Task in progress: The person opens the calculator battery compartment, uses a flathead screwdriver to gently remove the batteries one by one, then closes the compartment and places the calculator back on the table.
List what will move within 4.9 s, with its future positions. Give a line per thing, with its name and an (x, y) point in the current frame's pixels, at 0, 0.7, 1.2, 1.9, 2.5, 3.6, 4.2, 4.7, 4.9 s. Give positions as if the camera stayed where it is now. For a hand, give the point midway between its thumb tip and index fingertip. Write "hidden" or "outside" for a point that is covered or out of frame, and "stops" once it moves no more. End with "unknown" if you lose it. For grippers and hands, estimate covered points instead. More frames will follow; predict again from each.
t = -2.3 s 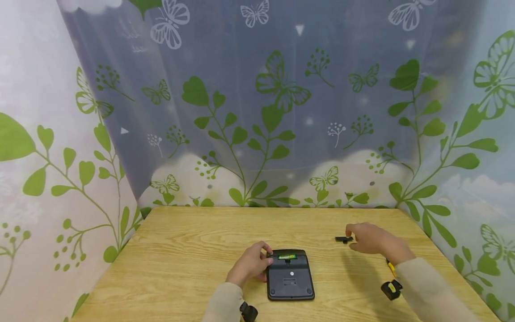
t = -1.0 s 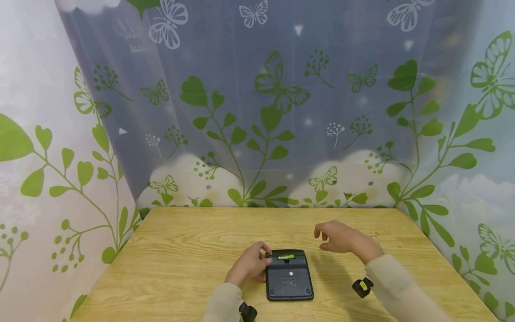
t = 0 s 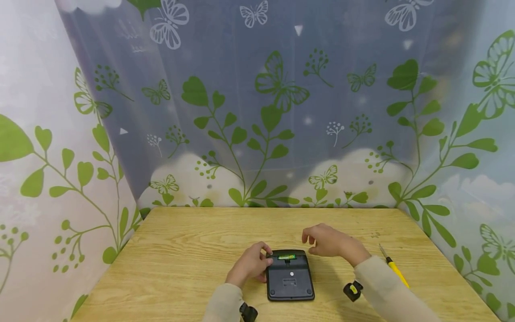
right hand: (303, 245) (299, 246) (293, 248) (289, 249) stops

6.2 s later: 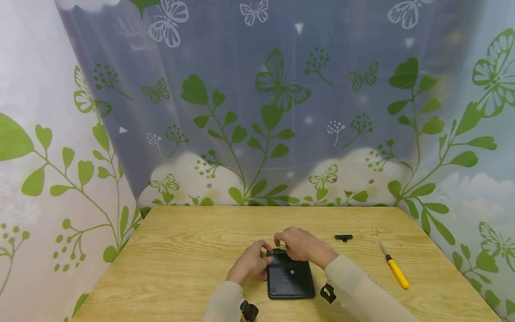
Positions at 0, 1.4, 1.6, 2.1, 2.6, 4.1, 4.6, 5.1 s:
green battery: (284, 250) (289, 249) (289, 249) (291, 249) (292, 249) (305, 249) (311, 249) (315, 250)
right hand: (281, 242) (288, 244) (289, 244) (291, 245) (292, 245) (303, 247) (309, 245) (313, 245)

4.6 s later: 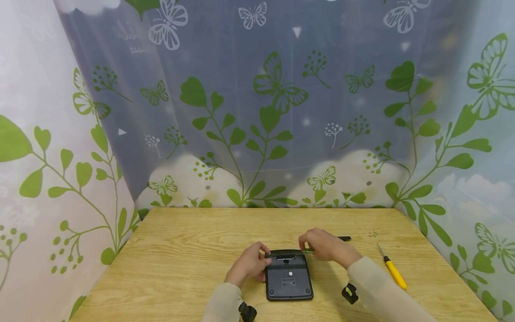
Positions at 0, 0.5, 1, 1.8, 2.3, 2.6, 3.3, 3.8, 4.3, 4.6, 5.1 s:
green battery: (309, 250) (313, 251) (316, 252) (321, 254) (325, 254) (327, 254) (332, 257) (334, 258) stops
right hand: (307, 246) (312, 247) (314, 247) (318, 249) (322, 248) (322, 250) (327, 251) (329, 253) stops

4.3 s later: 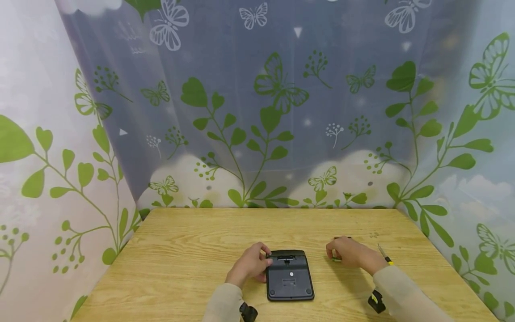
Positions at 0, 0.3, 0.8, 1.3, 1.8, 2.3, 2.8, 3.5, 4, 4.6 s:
green battery: (337, 259) (337, 260) (339, 260) (340, 259) (343, 258) (346, 258) (348, 259) (350, 259) stops
right hand: (331, 254) (332, 253) (334, 254) (336, 253) (339, 253) (343, 253) (343, 253) (347, 252) (349, 252) (351, 252)

